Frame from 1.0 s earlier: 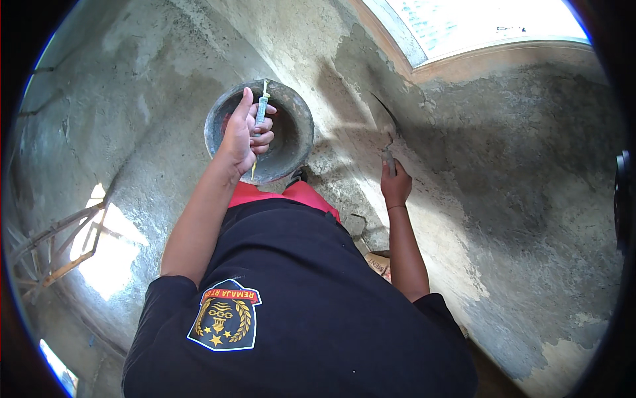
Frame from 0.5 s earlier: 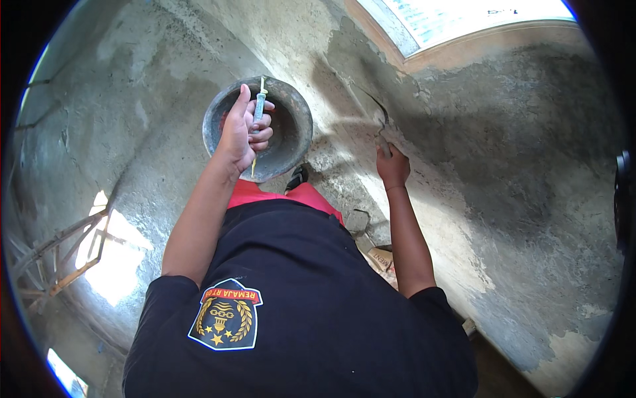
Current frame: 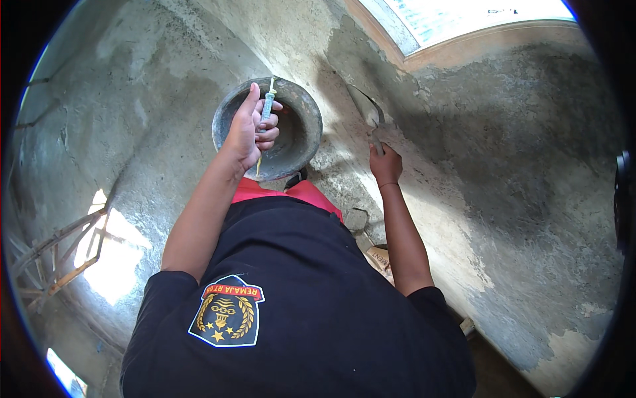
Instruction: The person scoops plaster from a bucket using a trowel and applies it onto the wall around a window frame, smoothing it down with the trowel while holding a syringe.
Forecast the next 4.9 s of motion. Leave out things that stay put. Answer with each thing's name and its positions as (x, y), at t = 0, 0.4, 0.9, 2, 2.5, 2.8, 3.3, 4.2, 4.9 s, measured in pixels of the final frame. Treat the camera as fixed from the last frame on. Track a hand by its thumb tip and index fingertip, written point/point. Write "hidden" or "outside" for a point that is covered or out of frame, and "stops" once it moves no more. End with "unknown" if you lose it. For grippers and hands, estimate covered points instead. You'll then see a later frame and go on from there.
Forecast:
gray plaster bucket with handle: (270, 131) (271, 130) (270, 128) (244, 123) (261, 125) (271, 128) (280, 132) (265, 127) (273, 123)
metal trowel with gray handle: (377, 117) (387, 124) (373, 121) (379, 143) (281, 114) (265, 113) (252, 133) (315, 140) (326, 145)
right hand: (371, 146)/(377, 145) (385, 157)/(390, 153) (373, 158)/(379, 157) (380, 172)/(386, 171) (318, 120)/(317, 119) (298, 116)/(298, 116) (291, 129)/(290, 129) (356, 170)/(361, 154) (357, 180)/(363, 168)

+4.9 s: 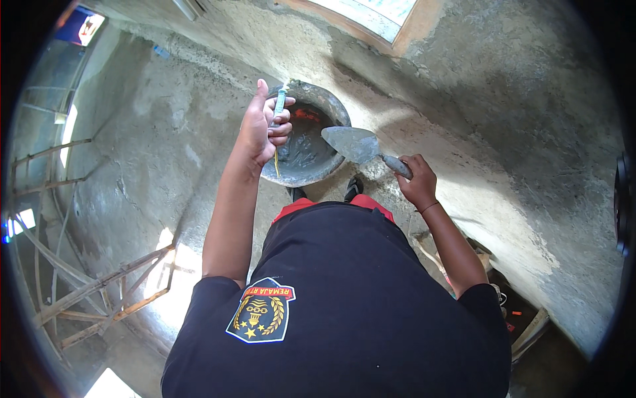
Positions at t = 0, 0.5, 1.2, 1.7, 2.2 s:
gray plaster bucket with handle: (299, 135) (301, 137) (319, 138) (330, 130) (315, 132)
metal trowel with gray handle: (362, 147) (365, 146) (384, 147) (391, 137) (399, 107)
left hand: (256, 80)/(293, 101) (261, 82)/(297, 104) (283, 92)/(312, 110) (296, 87)/(323, 103) (280, 95)/(306, 107)
right hand: (399, 175)/(402, 161) (404, 175)/(406, 161) (401, 184)/(409, 172) (401, 174)/(410, 163) (406, 147)/(413, 144)

